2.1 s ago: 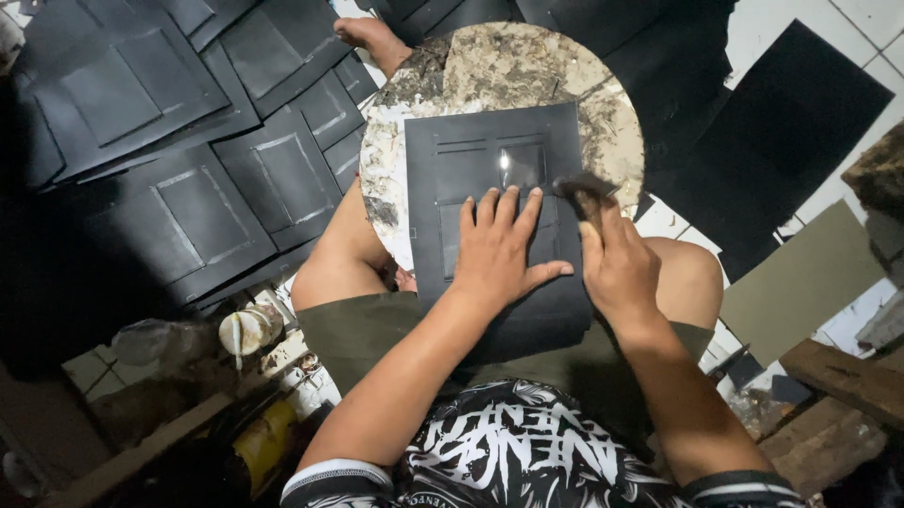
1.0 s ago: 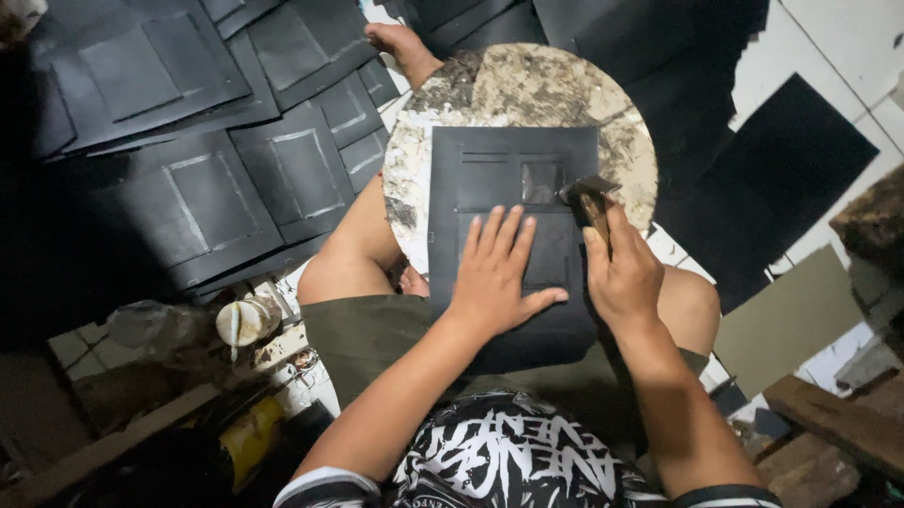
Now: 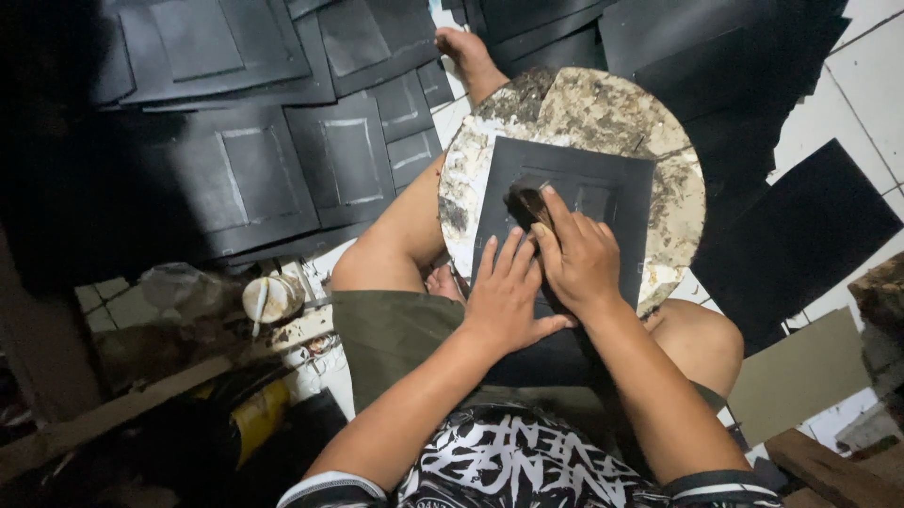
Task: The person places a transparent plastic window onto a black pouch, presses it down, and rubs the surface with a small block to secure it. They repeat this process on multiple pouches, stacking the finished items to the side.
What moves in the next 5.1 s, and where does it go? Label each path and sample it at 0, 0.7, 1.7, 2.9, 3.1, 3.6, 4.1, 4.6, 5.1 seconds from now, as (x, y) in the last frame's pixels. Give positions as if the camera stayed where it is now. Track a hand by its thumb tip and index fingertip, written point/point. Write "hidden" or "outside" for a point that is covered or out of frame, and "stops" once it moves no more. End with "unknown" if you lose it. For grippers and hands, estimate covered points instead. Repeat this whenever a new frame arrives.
hammer with wooden handle: (535, 209) (606, 172) (640, 422) (646, 439) stops
black leather pouch panel: (559, 257) (549, 268) (528, 279) (509, 272) (545, 261) (785, 255) (795, 250) stops
left hand: (568, 327)/(543, 255) (544, 317)/(521, 254) (470, 345)/(477, 324) (496, 343)/(476, 276) (532, 335)/(514, 266) (782, 278)/(780, 219) (697, 371)/(699, 340) (477, 278)/(474, 251) (380, 281)/(346, 257)
right hand: (538, 228)/(547, 191) (609, 193)/(629, 166) (648, 387)/(646, 376) (603, 301)/(623, 279) (660, 307)/(672, 284) (883, 316)/outside (764, 340)/(759, 354) (733, 320)/(729, 321) (700, 319)/(735, 312)

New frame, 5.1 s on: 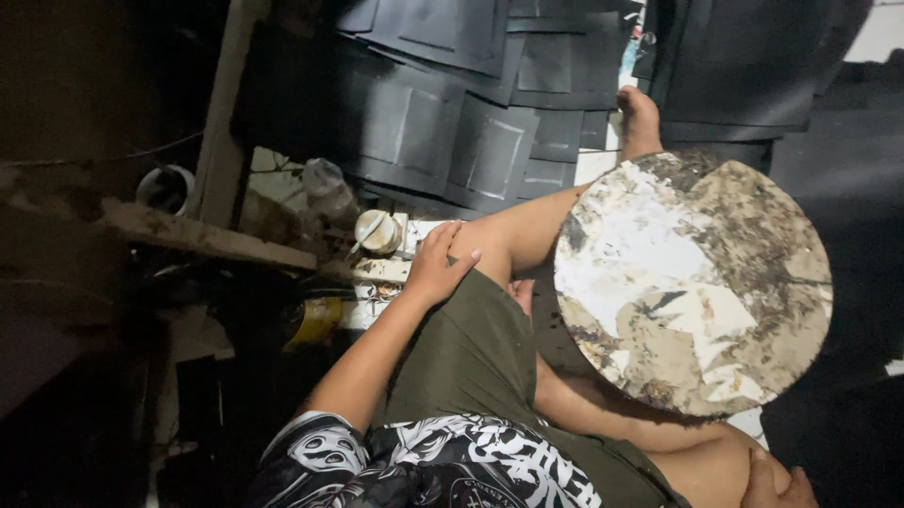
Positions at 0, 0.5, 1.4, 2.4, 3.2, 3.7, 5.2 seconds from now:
black leather pouch panel: (374, 124) (374, 124) (483, 143) (584, 243) (612, 342) (631, 332) (628, 325)
left hand: (480, 254)/(460, 223) (398, 187)/(385, 188) (509, 165)/(517, 162) (484, 218)/(485, 217) (520, 456)/(528, 427) (500, 418)/(507, 409) (351, 377)/(310, 355)
right hand: (755, 450)/(796, 466) (759, 448)/(781, 460) (716, 401)/(722, 392) (556, 384)/(545, 380) (635, 451)/(643, 455) (667, 461)/(676, 454) (743, 448)/(752, 458)

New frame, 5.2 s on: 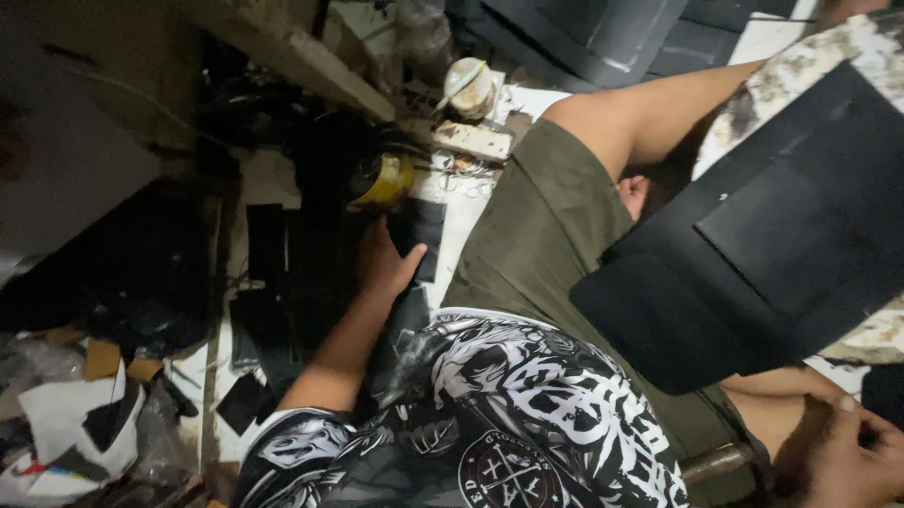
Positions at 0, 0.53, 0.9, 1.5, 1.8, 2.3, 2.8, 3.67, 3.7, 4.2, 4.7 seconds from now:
black card pocket with clear window: (417, 237) (423, 238) (467, 178) (833, 345) (815, 324) (785, 326) (872, 232) (891, 181) (893, 180) outside outside
left hand: (422, 247)/(383, 217) (410, 229)/(404, 226) (444, 186)/(436, 161) (737, 328)/(777, 270) (714, 346)/(742, 288) (750, 292)/(783, 252) (802, 167)/(798, 163) (835, 119)/(842, 110) stops
right hand: (850, 404)/(855, 415) (830, 405)/(832, 419) (867, 420)/(864, 425) (795, 400)/(834, 361) (791, 383)/(828, 360) (826, 360)/(831, 353) (903, 288)/outside outside outside outside outside

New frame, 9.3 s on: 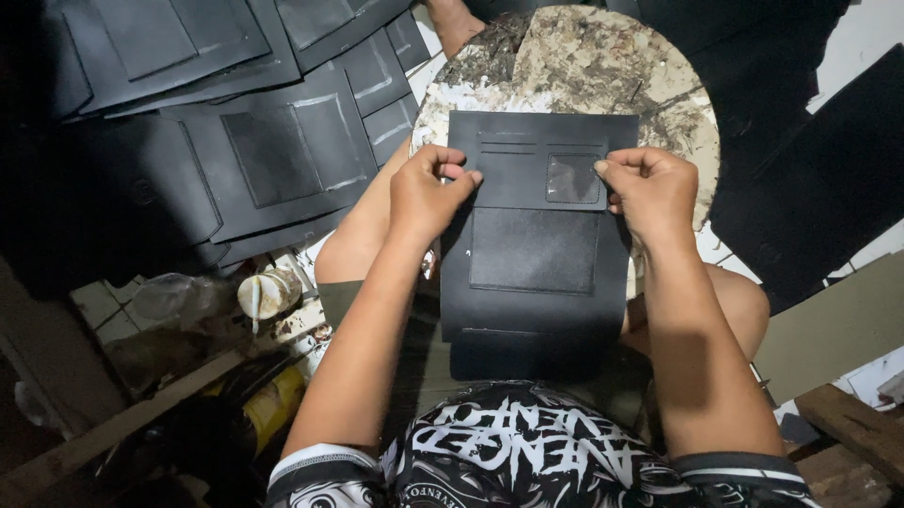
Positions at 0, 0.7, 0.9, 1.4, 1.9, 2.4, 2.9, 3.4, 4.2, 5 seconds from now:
left hand: (471, 176)/(458, 163) (471, 200)/(458, 168) (471, 199)/(458, 168) (495, 213)/(498, 194) (569, 253)/(569, 206) (569, 253)/(569, 208) (569, 253)/(567, 206) (553, 221)/(553, 155) (449, 215)/(399, 167) (574, 293)/(569, 226)
right hand: (603, 165)/(612, 158) (602, 165)/(612, 159) (605, 165)/(614, 159) (603, 170)/(611, 161) (610, 206)/(608, 197) (610, 209)/(607, 199) (577, 231)/(591, 198) (543, 189)/(564, 145) (703, 262)/(731, 239) (690, 387)/(699, 362)

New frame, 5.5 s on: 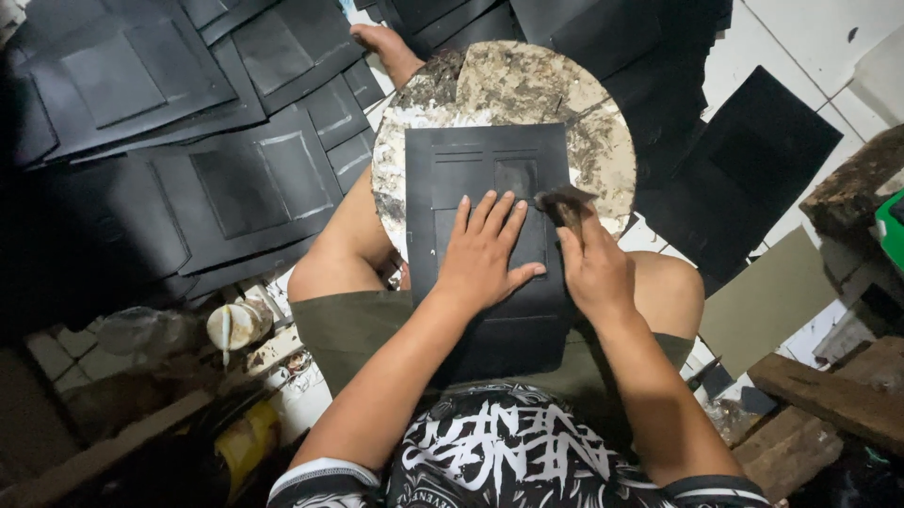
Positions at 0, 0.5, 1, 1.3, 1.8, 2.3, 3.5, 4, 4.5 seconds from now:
hammer with wooden handle: (569, 213) (575, 207) (575, 196) (573, 181) (568, 150) (527, 142) (442, 145) (446, 181) (449, 189)
black leather pouch panel: (489, 248) (489, 250) (488, 252) (488, 252) (491, 254) (493, 253) (505, 242) (506, 240) (506, 234)
left hand: (544, 271)/(523, 204) (545, 272)/(525, 205) (546, 271)/(525, 205) (546, 271)/(526, 204) (544, 272)/(524, 205) (541, 271)/(520, 206) (515, 269)/(477, 214) (512, 279)/(472, 216) (508, 293)/(466, 226)
right hand: (562, 227)/(574, 210) (566, 224)/(579, 211) (563, 212)/(580, 195) (568, 198)/(584, 171) (563, 170)/(576, 155) (527, 160)/(542, 131) (447, 167)/(451, 129) (457, 198)/(452, 162) (468, 204)/(463, 173)

